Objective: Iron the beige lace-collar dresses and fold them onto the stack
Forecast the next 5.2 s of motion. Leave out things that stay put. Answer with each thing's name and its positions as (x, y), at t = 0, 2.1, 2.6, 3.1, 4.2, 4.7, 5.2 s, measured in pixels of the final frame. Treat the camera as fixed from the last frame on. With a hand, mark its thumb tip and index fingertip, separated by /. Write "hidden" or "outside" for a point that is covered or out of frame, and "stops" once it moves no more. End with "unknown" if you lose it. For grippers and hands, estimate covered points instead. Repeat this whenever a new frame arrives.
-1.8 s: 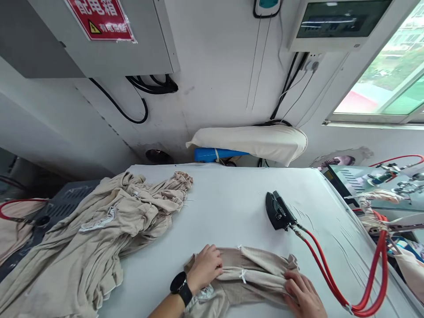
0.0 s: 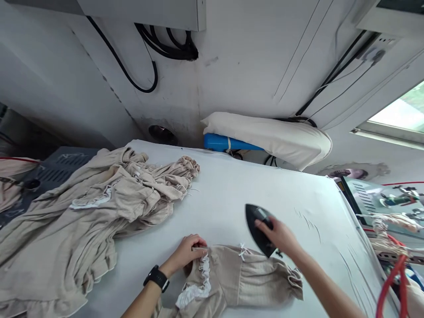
beige lace-collar dress: (224, 281) outside (246, 240) (242, 237) (241, 271) (256, 220) (239, 255)
black steam iron with red hoses: (261, 229) (351, 285) stops
left hand: (206, 253)/(206, 250) (230, 281)/(225, 283) (195, 242)/(187, 230) (201, 242)/(196, 239) (159, 308)/(174, 282) (200, 208)/(203, 197) (169, 279)/(177, 274)

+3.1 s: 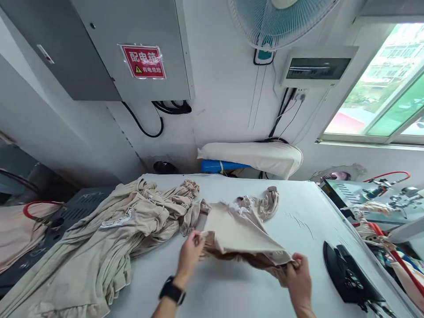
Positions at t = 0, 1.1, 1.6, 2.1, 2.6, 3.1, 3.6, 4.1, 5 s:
beige lace-collar dress: (238, 232) (241, 263) (242, 209) (237, 247) (237, 254) (236, 256) (234, 252) (233, 251) (239, 254)
left hand: (206, 237)/(202, 238) (176, 295)/(187, 277) (201, 202)/(203, 197) (183, 267)/(189, 267) outside/(230, 311) outside (266, 288)/(264, 273) (266, 287)/(272, 281) outside
right hand: (287, 261)/(288, 257) (311, 304)/(306, 286) (295, 216)/(293, 208) (291, 275)/(286, 266) outside/(259, 306) outside (290, 300)/(290, 305) (293, 305)/(292, 297) outside/(296, 308)

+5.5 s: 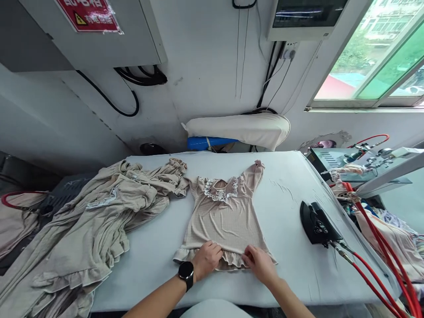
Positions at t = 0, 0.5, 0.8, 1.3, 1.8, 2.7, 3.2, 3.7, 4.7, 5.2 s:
beige lace-collar dress: (224, 221) (227, 221) (228, 222) (232, 222) (234, 228) (239, 225) (240, 226) (240, 227) (231, 230) (227, 226)
left hand: (218, 259)/(219, 260) (221, 252)/(221, 249) (216, 267)/(216, 266) (214, 264)/(215, 264) (173, 270)/(179, 253) (180, 260)/(182, 255) (180, 264)/(182, 255) (180, 266)/(184, 259) (173, 263)/(175, 266) (219, 262)/(219, 266)
right hand: (247, 258)/(248, 261) (240, 256)/(240, 255) (245, 273)/(238, 270) (232, 269)/(232, 272) (203, 274)/(198, 265) (204, 256)/(205, 265) (200, 262)/(202, 261) (199, 264)/(200, 258) (207, 297)/(196, 286) (300, 235)/(302, 228)

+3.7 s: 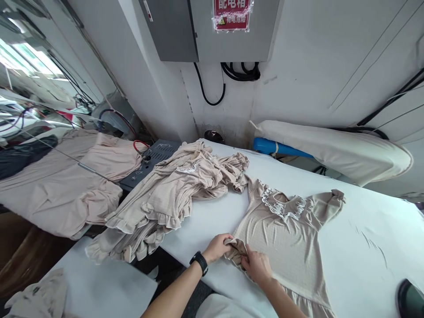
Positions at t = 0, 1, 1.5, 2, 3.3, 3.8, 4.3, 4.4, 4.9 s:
beige lace-collar dress: (285, 246) (275, 243) (271, 237) (271, 237) (271, 237) (270, 241) (275, 275) (274, 271) (271, 261)
black steam iron with red hoses: (411, 299) (411, 299) outside (400, 307) hidden (405, 285) stops
left hand: (231, 249)/(234, 245) (226, 243)/(227, 246) (273, 271)/(271, 275) (274, 248)/(273, 247) (235, 197)/(234, 203) (239, 232)/(235, 228) (236, 215)/(230, 217) (241, 209)/(234, 211) (264, 224)/(270, 225)
right hand: (245, 257)/(245, 252) (253, 295)/(245, 277) (403, 316)/(405, 308) (407, 290)/(409, 293) unknown

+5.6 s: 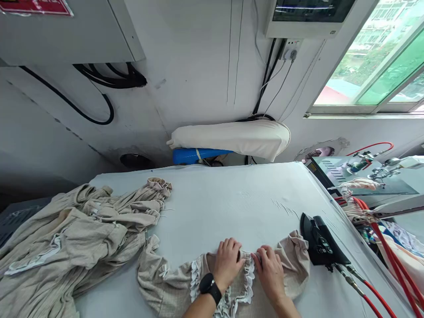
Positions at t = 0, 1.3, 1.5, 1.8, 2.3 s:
beige lace-collar dress: (224, 290) (226, 314) stops
black steam iron with red hoses: (320, 241) (319, 240) (299, 246) (241, 275) (225, 307)
left hand: (241, 255)/(241, 250) (186, 254)/(191, 256) (183, 256)/(188, 257) (181, 265)/(182, 267) (178, 280)/(177, 280)
right hand: (255, 255)/(259, 254) (320, 233)/(322, 234) (290, 238)/(296, 233) (228, 268)/(234, 260) outside

